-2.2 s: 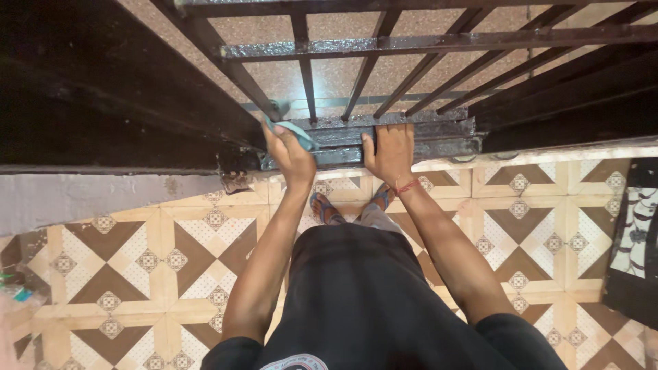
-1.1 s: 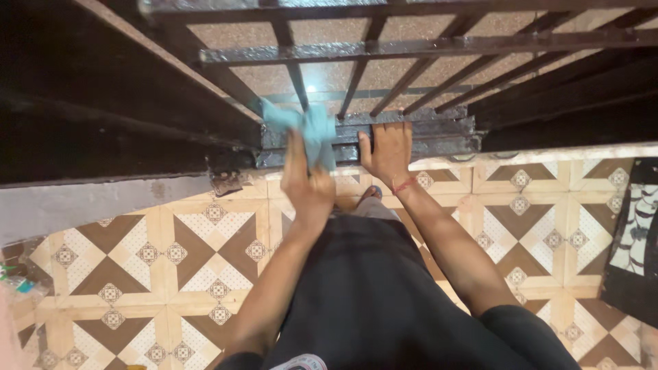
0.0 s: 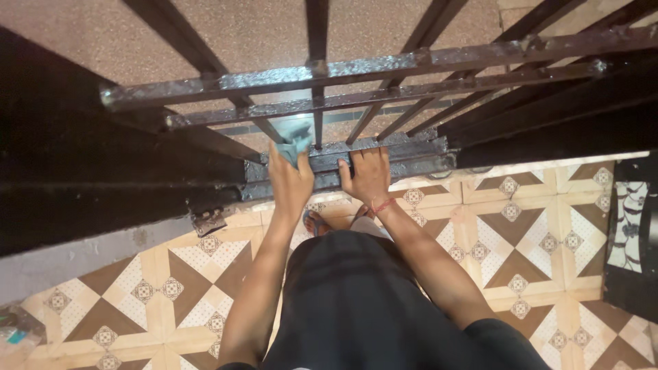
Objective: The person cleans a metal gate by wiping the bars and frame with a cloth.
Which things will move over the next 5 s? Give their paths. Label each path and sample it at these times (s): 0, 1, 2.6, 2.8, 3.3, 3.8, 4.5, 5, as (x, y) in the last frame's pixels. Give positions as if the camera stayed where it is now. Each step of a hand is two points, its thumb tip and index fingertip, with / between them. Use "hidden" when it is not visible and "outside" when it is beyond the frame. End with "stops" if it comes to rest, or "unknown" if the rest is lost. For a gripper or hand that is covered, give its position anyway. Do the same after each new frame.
light blue cloth: (294, 142) (336, 106) (365, 143) (378, 176) (432, 107) (371, 142) (376, 141) (415, 106)
left hand: (303, 144)/(301, 131) (340, 114)/(340, 105) (365, 149)/(359, 132) (380, 178)/(368, 159) (436, 107)/(433, 92) (369, 140)/(373, 128) (371, 158)/(366, 134) (320, 156)/(309, 136)
right hand: (340, 162)/(348, 142) (339, 165)/(343, 143) (367, 185)/(362, 163) (373, 194)/(368, 161) (359, 200)/(363, 169) (351, 197)/(352, 180) (369, 153)/(384, 126) (413, 98)/(422, 72)

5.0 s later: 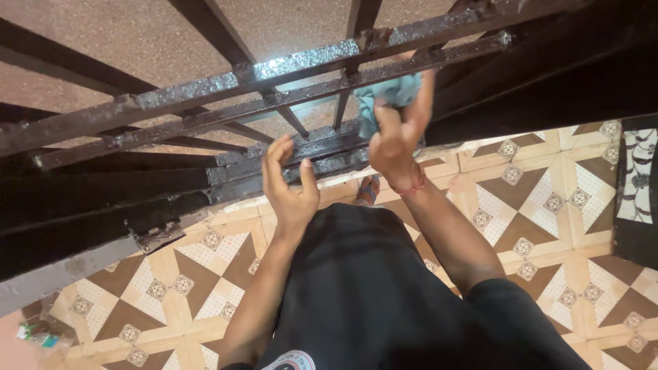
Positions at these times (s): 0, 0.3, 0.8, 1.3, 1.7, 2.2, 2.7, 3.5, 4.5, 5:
light blue cloth: (386, 100) (369, 101) (355, 125) (397, 136) (387, 137) (385, 109) (425, 67) (387, 150) (364, 152) (357, 146)
left hand: (305, 159)/(290, 142) (290, 143)/(289, 123) (291, 131)/(295, 130) (290, 130)/(295, 128) (291, 129)/(295, 128) (292, 131)/(296, 128) (288, 129)/(292, 128) (284, 130)/(286, 128) (318, 155)/(292, 133) (323, 187)/(304, 164)
right hand: (383, 91)/(387, 64) (373, 95)/(380, 62) (357, 142)/(358, 104) (404, 131)/(416, 120) (383, 139)/(403, 114) (386, 95)/(395, 83) (421, 58)/(485, 3) (382, 147)/(378, 133) (346, 170)/(352, 135) (334, 171)/(334, 133)

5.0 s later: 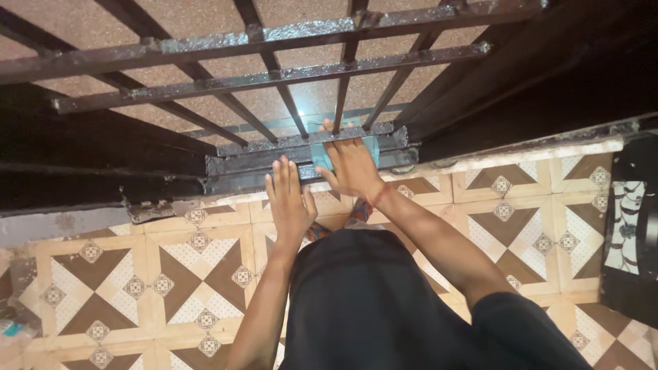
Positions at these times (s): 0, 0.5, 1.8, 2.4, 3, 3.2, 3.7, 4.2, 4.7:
light blue cloth: (344, 152) (349, 148) (326, 140) (306, 148) (284, 143) (270, 143) (309, 151) (276, 155) (263, 162)
left hand: (306, 189)/(291, 163) (313, 189)/(296, 160) (321, 171)/(305, 158) (280, 166)/(282, 166) (311, 149)/(283, 138) (299, 146)/(266, 134) (320, 180)/(313, 147) (280, 175)/(273, 156) (267, 182)/(259, 162)
right hand: (319, 173)/(324, 137) (321, 162)/(327, 122) (315, 162)/(294, 128) (319, 174)/(300, 142) (323, 163)/(310, 127) (352, 177)/(331, 134) (340, 164)/(330, 121) stops

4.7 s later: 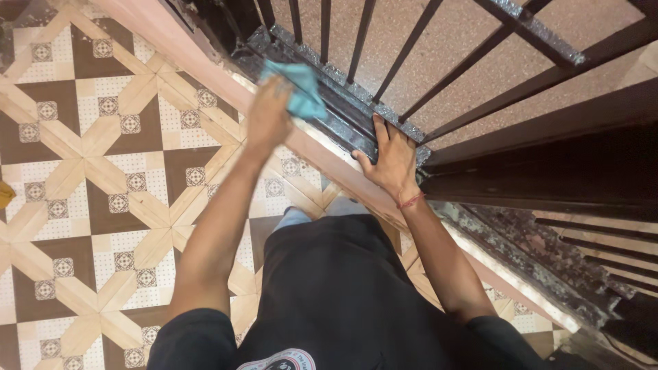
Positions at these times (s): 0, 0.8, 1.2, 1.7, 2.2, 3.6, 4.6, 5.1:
light blue cloth: (293, 88) (279, 80) (337, 126) (302, 101) (283, 83) (336, 41) (315, 80) (350, 142)
left hand: (281, 108)/(290, 86) (271, 99)/(282, 79) (322, 139)/(336, 120) (304, 109)/(308, 93) (291, 86)/(286, 73) (325, 26)/(335, 28) (303, 70)/(303, 60) (327, 156)/(331, 113)
right hand: (354, 155)/(380, 114) (362, 152)/(379, 110) (363, 152)/(383, 108) (361, 151)/(380, 110) (361, 149)/(381, 108) (363, 150)/(382, 109) (362, 156)/(383, 120) (345, 154)/(344, 137)

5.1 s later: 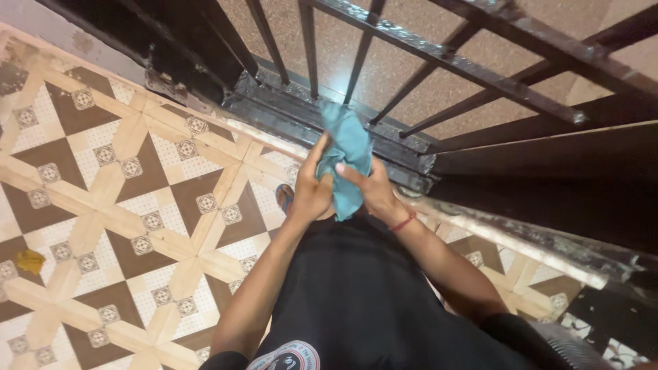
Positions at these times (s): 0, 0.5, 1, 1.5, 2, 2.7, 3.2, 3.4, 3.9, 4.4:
light blue cloth: (344, 156) (340, 167) (314, 184) (334, 187) (357, 158) (333, 140) (322, 134) (327, 144) (320, 139) (329, 139)
left hand: (325, 174)/(320, 134) (274, 186)/(293, 174) (301, 164)/(314, 159) (305, 159)/(323, 171) (308, 150)/(310, 145) (289, 141)/(290, 121) (282, 141)/(286, 116) (282, 142)/(288, 117) (282, 139)/(283, 113) (282, 142)/(280, 109)
right hand: (341, 170)/(338, 152) (347, 154)/(349, 139) (326, 198)/(319, 183) (328, 176)/(331, 160) (354, 174)/(365, 173) (298, 158)/(321, 121) (294, 142)/(306, 109) (301, 158)/(309, 123) (299, 154)/(300, 118) (317, 152)/(313, 119)

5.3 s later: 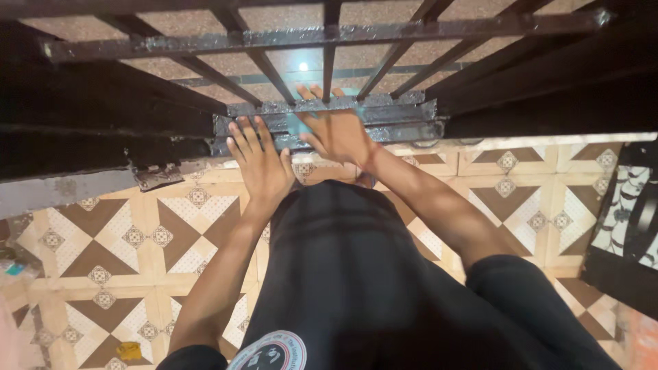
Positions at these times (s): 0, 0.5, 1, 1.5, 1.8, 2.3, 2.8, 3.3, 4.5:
light blue cloth: (324, 121) (371, 124) (339, 123) (367, 117) (353, 116) (381, 114) (385, 109) (378, 111) (406, 115)
left hand: (290, 150)/(256, 118) (293, 143)/(275, 111) (294, 116)/(284, 108) (294, 115)/(282, 105) (293, 115)/(282, 105) (290, 114)/(279, 104) (288, 109)/(278, 98) (288, 109)/(279, 99) (289, 103)/(276, 93)
right hand: (301, 141)/(292, 108) (356, 145)/(347, 110) (310, 136)/(321, 98) (330, 119)/(343, 95) (321, 131)/(334, 109) (347, 130)/(370, 92) (357, 127)/(369, 96) (350, 114)/(362, 93) (369, 132)/(403, 101)

